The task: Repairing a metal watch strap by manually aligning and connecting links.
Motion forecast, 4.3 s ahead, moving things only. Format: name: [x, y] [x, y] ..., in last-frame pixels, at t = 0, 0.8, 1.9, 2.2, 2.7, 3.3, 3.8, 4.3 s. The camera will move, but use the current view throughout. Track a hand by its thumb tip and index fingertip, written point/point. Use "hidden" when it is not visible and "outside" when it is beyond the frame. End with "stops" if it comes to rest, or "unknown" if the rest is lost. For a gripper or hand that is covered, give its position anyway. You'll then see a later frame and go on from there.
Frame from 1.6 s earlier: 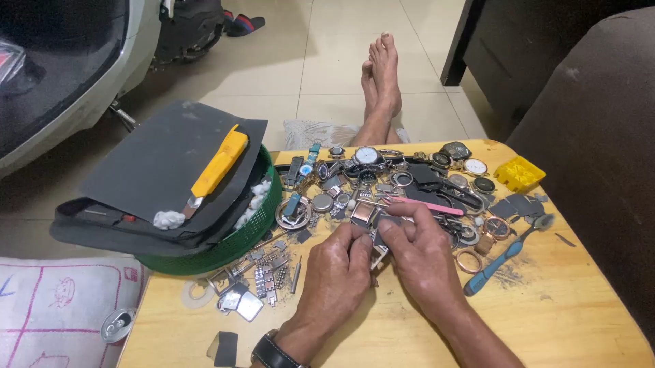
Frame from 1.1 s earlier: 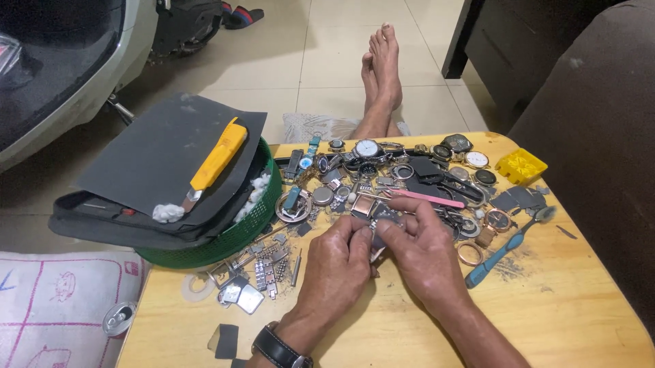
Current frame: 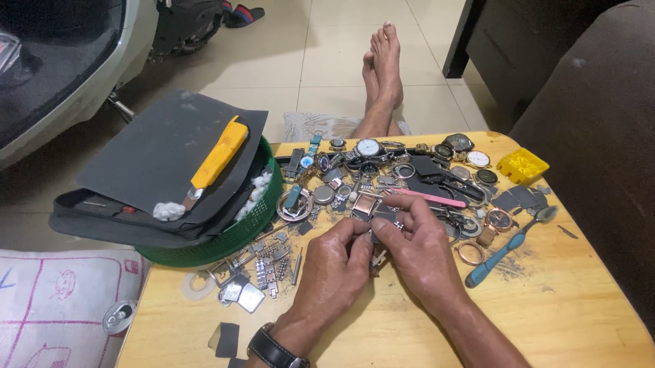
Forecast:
silver metal link watch strap: [377, 250] [383, 243] [378, 251] [372, 233] [377, 234] [379, 251] [385, 245] [372, 232]
right hand: [378, 230]/[385, 201] [385, 215]/[390, 198] [379, 227]/[388, 197] [382, 232]/[385, 201] [389, 215]/[393, 198] [382, 228]/[389, 197] [387, 217]/[392, 199] [383, 224]/[386, 204]

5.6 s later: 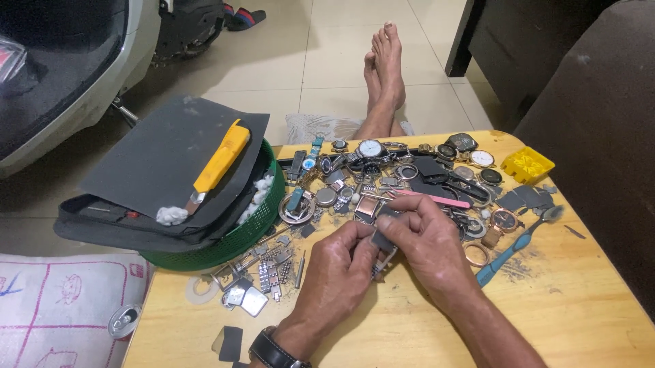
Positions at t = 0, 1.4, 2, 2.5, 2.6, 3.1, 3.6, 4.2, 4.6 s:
silver metal link watch strap: [381, 258] [378, 257] [378, 250] [373, 237] [378, 249] [376, 234] [375, 244] [375, 241] [379, 247]

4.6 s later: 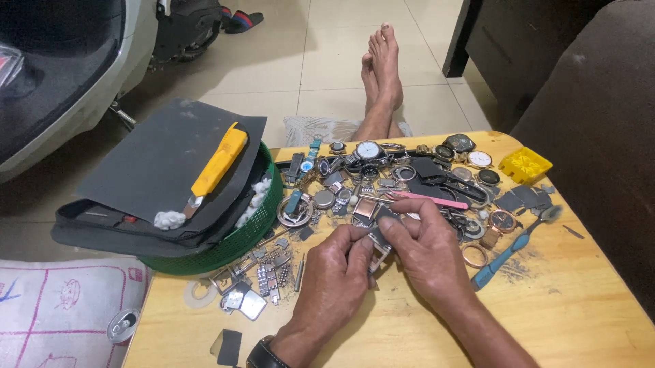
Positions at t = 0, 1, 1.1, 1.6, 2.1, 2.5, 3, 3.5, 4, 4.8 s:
silver metal link watch strap: [379, 249] [371, 234] [381, 239] [377, 254] [380, 253] [378, 257] [379, 257] [383, 247] [382, 251] [372, 236]
right hand: [385, 229]/[391, 207] [387, 230]/[393, 202] [392, 216]/[397, 200] [377, 231]/[383, 204] [378, 224]/[384, 218] [376, 227]/[381, 222] [376, 229]/[386, 211] [385, 224]/[385, 218] [380, 226]/[381, 220] [377, 235]/[388, 205]

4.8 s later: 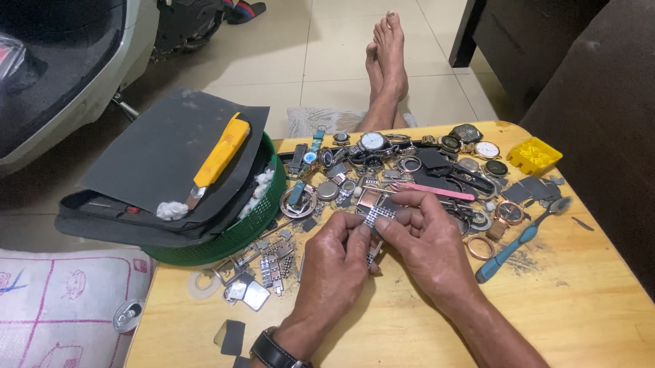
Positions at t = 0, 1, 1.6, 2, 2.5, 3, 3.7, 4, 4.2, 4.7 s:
silver metal link watch strap: [375, 230] [388, 243] [390, 225] [386, 237] [382, 248] [385, 247] [387, 246] [378, 237] [379, 235] [379, 248]
small dark gray sandpaper piece: [385, 213] [387, 211] [392, 213] [395, 216] [375, 220] [380, 221] [383, 218] [388, 227] [388, 213] [385, 223]
left hand: [371, 233]/[376, 230] [379, 244]/[385, 246] [382, 234]/[387, 228] [388, 240]/[391, 247] [378, 235]/[388, 243] [376, 239]/[385, 255] [375, 242]/[384, 256] [369, 236]/[378, 250] [371, 234]/[379, 250] [375, 231]/[383, 246]
right hand: [380, 229]/[391, 199] [390, 215]/[395, 198] [400, 209]/[400, 196] [402, 208]/[396, 198] [381, 223]/[374, 215] [383, 227]/[381, 208] [386, 223]/[387, 205] [387, 231]/[386, 202] [389, 224]/[393, 200] [386, 226]/[388, 204]

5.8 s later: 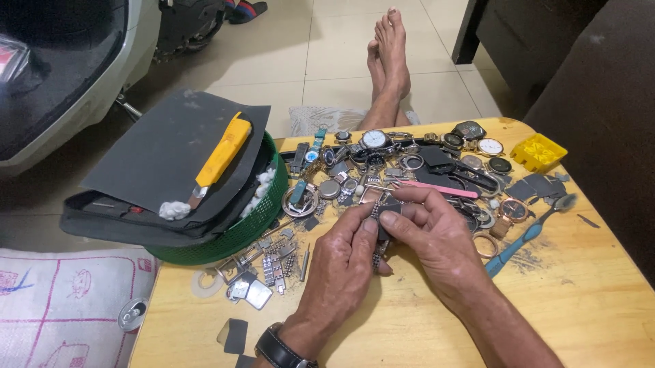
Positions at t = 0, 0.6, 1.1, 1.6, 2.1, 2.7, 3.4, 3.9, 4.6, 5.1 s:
silver metal link watch strap: [379, 245] [380, 238] [390, 248] [390, 243] [388, 244] [383, 252] [385, 259] [389, 251] [383, 237] [387, 236]
small dark gray sandpaper piece: [387, 219] [391, 218] [390, 213] [394, 219] [389, 217] [391, 233] [392, 240] [387, 225] [390, 219] [387, 212]
left hand: [373, 223]/[384, 202] [378, 230]/[389, 228] [377, 249]/[393, 228] [387, 249]/[390, 234] [384, 250]/[388, 239] [378, 234]/[380, 247] [378, 239]/[382, 248] [377, 235]/[382, 249] [374, 220]/[385, 231] [376, 225]/[387, 245]
right hand: [390, 223]/[395, 192] [390, 219]/[391, 193] [387, 217]/[394, 200] [395, 217]/[387, 205] [388, 218]/[388, 204] [390, 224]/[385, 202] [387, 228]/[386, 205] [383, 219]/[385, 207] [382, 205]/[394, 187] [383, 207]/[388, 196]

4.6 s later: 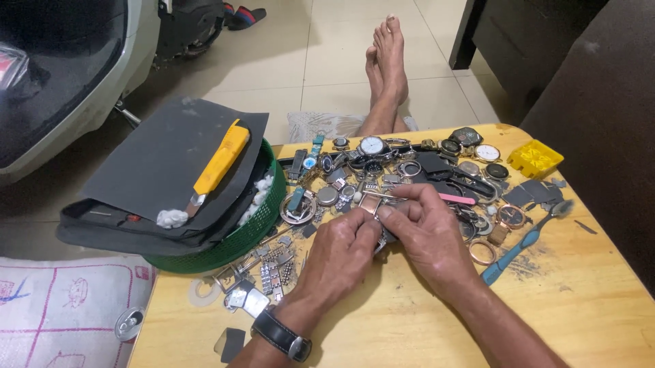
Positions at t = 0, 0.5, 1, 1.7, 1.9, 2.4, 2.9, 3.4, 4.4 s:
left hand: [373, 224]/[384, 236] [375, 230]/[386, 249] [376, 232]/[381, 252] [372, 227]/[380, 247] [374, 230]/[384, 245] [375, 230]/[390, 239] [377, 231]/[385, 250] stops
right hand: [381, 209]/[393, 191] [381, 212]/[387, 200] [379, 210]/[389, 198] [383, 214]/[371, 214] [382, 218]/[380, 198] [384, 220]/[386, 198] [380, 211]/[377, 208] [382, 217]/[385, 206] [378, 217]/[382, 201]

